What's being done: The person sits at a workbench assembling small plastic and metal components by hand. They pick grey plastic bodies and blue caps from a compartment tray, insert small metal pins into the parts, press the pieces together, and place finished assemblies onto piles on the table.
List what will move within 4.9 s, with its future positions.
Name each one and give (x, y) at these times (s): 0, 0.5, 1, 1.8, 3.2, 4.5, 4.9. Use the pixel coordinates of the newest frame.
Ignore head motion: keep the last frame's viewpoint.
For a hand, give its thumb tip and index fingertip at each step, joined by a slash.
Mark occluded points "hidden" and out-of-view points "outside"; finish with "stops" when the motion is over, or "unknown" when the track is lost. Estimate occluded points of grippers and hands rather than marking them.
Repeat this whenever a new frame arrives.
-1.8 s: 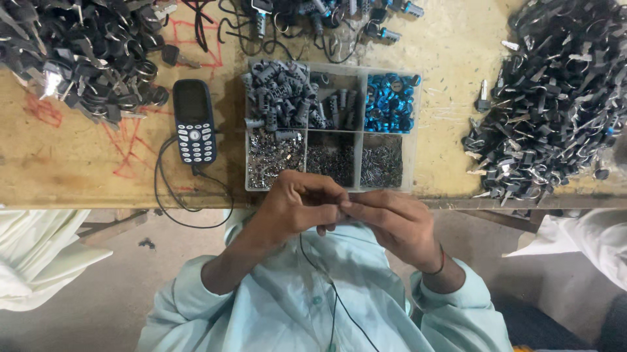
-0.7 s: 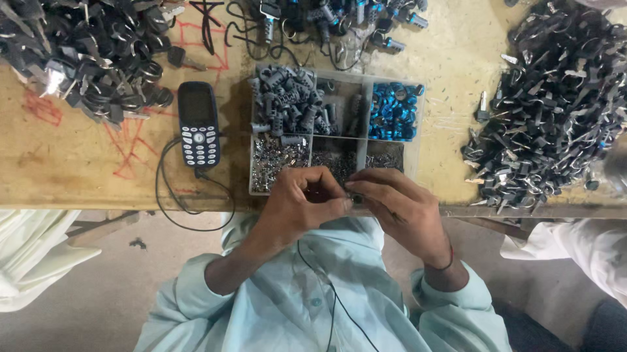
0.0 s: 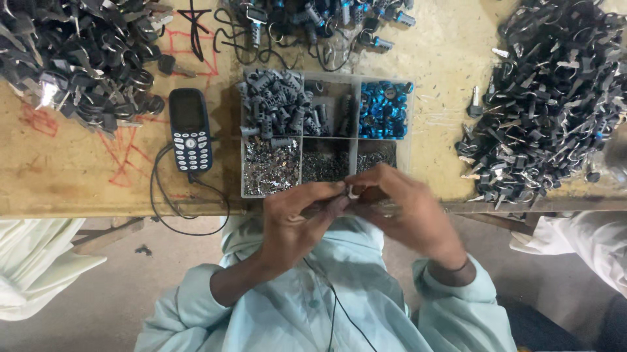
grey lock cylinder body: (350, 192) (342, 183) (345, 198) (324, 191) (428, 129) stops
blue lock cap: hidden (375, 177) (350, 199) (334, 192) (431, 139) stops
pair of black-headed keys on a ring: hidden hidden hidden (487, 144) (435, 157) stops
left hand: (343, 201)/(343, 185) (323, 200)/(336, 183) (338, 207)/(341, 197) (355, 197)/(361, 177) (283, 181)/(271, 179) (254, 178)/(253, 174) (300, 188)/(305, 177)
right hand: (352, 211)/(351, 183) (373, 173)/(368, 161) (365, 197)/(368, 177) (504, 133)/(507, 129) (327, 178)/(331, 170) (323, 177)/(323, 175) (330, 190)/(327, 192)

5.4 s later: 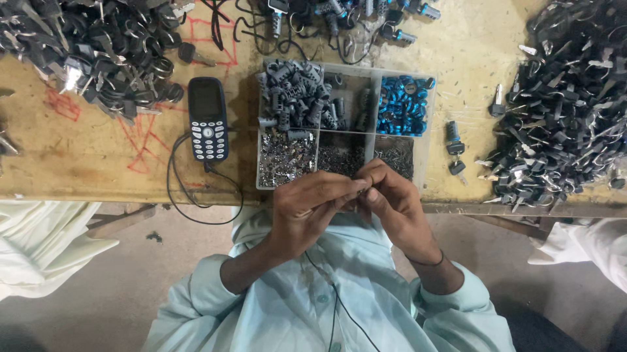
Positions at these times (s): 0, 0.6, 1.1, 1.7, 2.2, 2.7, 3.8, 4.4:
grey lock cylinder body: hidden hidden hidden hidden hidden hidden (333, 109) (354, 171)
left hand: (350, 196)/(360, 182) (357, 196)/(358, 189) (356, 183)/(357, 173) (353, 176)/(353, 170) (360, 179)/(364, 176) (355, 178)/(358, 174) (333, 197)/(335, 195) (330, 178)/(335, 178)
right hand: (369, 192)/(360, 191) (371, 189)/(368, 178) (391, 172)/(398, 161) (403, 169)/(407, 164) (373, 187)/(378, 176) (365, 186)/(371, 175) (333, 117)/(339, 103) (361, 178)/(356, 155)

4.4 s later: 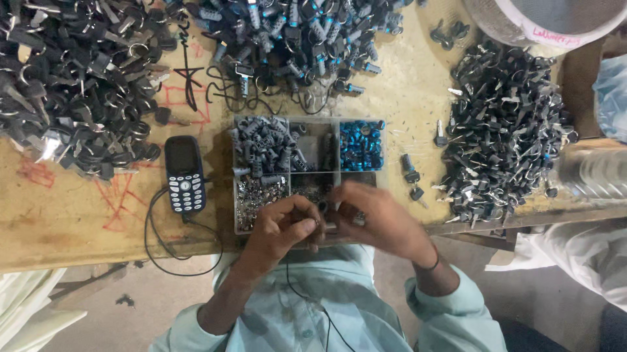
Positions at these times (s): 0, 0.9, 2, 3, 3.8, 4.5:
grey lock cylinder body: (331, 215) (357, 246) (348, 237) (361, 231) (358, 220) (355, 240)
blue lock cap: hidden hidden hidden (410, 157) (368, 211) (362, 235)
left hand: (311, 223)/(315, 222) (349, 253)/(343, 250) (359, 247)/(362, 231) (367, 240)/(370, 227) (346, 234)/(359, 223) (344, 258)/(353, 243)
right hand: (337, 220)/(331, 201) (376, 243)/(364, 237) (385, 176)/(389, 170) (404, 158)/(408, 147) (378, 218)/(375, 204) (372, 229)/(365, 222)

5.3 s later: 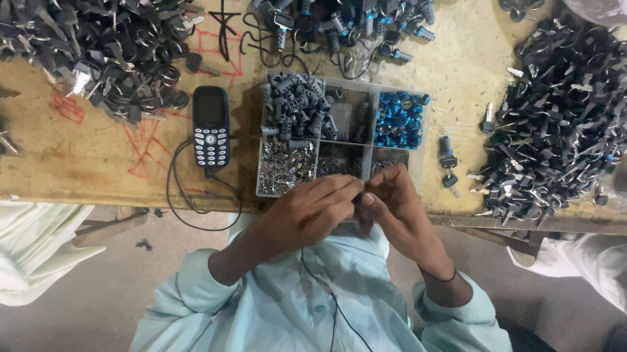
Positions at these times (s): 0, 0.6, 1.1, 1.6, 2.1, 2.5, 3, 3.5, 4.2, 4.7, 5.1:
grey lock cylinder body: (445, 144) (445, 144) (445, 144) (406, 184) (353, 166) (371, 255) hidden hidden hidden hidden hidden
blue lock cap: (447, 154) (447, 154) (447, 154) (416, 183) (358, 176) (371, 242) hidden hidden hidden hidden hidden
pair of black-headed keys on a ring: (450, 171) (450, 171) (450, 171) (434, 185) (363, 195) (361, 224) hidden hidden hidden hidden hidden
grey lock cylinder body: (357, 199) (363, 180) (344, 160) (363, 182) (341, 203) (330, 220) hidden hidden hidden hidden hidden
blue lock cap: (362, 198) (372, 181) (353, 162) (373, 182) (351, 205) (341, 222) hidden hidden hidden hidden hidden
left hand: (348, 219)/(349, 201) (363, 184)/(375, 168) (345, 166)/(353, 150) (366, 189)/(374, 169) (348, 211)/(347, 195) (336, 230)/(331, 229) (278, 180)/(275, 175) (275, 184)/(268, 177) (337, 190)/(341, 176) (334, 182)/(335, 167) (324, 186)/(323, 172)
right hand: (371, 201)/(377, 192) (400, 283)/(403, 283) (477, 173)/(486, 158) (442, 182)/(466, 173) (361, 205)/(382, 186) (362, 250)/(346, 184) (335, 184)/(342, 179) (335, 180)/(336, 170) (352, 183)/(349, 182) (352, 174)/(352, 173) (342, 176)/(335, 177)

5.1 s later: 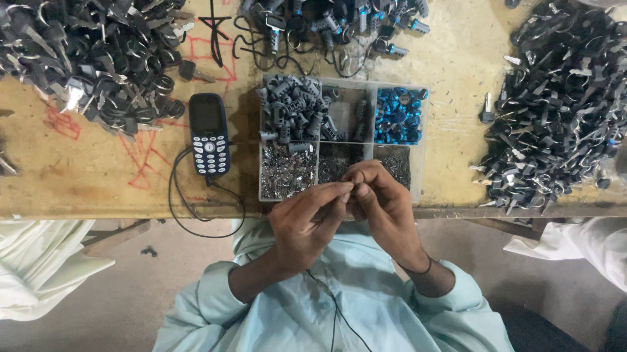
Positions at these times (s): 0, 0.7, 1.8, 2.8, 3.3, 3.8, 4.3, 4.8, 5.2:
left hand: (345, 197)/(345, 184) (339, 200)/(333, 190) (345, 188)/(347, 183) (356, 184)/(353, 178) (358, 174)/(360, 169) (344, 177)/(345, 175) (335, 181)/(335, 177) (336, 184)/(335, 179) (334, 203)/(336, 199)
right hand: (361, 185)/(353, 186) (352, 187)/(344, 190) (360, 180)/(368, 168) (403, 163)/(405, 158) (369, 181)/(374, 175) (358, 181)/(365, 175) (349, 186)/(353, 181) (353, 186)/(353, 182) (348, 203)/(353, 193)

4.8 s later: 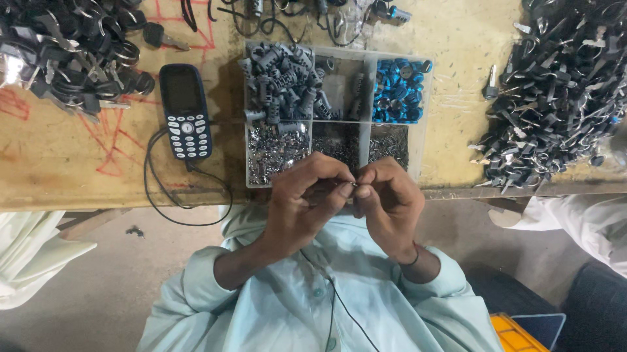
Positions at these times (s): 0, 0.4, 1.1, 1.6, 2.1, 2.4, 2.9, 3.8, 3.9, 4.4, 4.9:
grey lock cylinder body: hidden hidden (314, 100) (351, 168) (373, 170) (366, 181) (387, 172) (401, 207) (400, 204) (386, 178) (413, 197)
blue lock cap: hidden hidden hidden hidden hidden hidden (399, 170) (408, 208) (407, 206) (398, 179) (422, 201)
black-headed key: (491, 88) (491, 88) (491, 88) (491, 88) (491, 88) (491, 88) (491, 88) (491, 88) (491, 88) (492, 100) (386, 181)
left hand: (347, 186)/(346, 180) (343, 204)/(344, 199) (314, 193)/(313, 190) (340, 176)/(334, 174) (365, 184)/(360, 172) (365, 189)/(368, 175) (378, 192)/(382, 182) (403, 214)/(415, 194) (398, 212)/(414, 196) (386, 181)/(403, 167) (394, 207)/(426, 189)
right hand: (362, 184)/(362, 180) (358, 204)/(364, 194) (314, 107)/(318, 94) (363, 165)/(351, 153) (378, 176)/(381, 157) (420, 123)/(421, 108) (409, 183)/(407, 163) (404, 205)/(406, 179) (409, 206)/(407, 180) (505, 103)/(519, 92) (436, 190)/(428, 172)

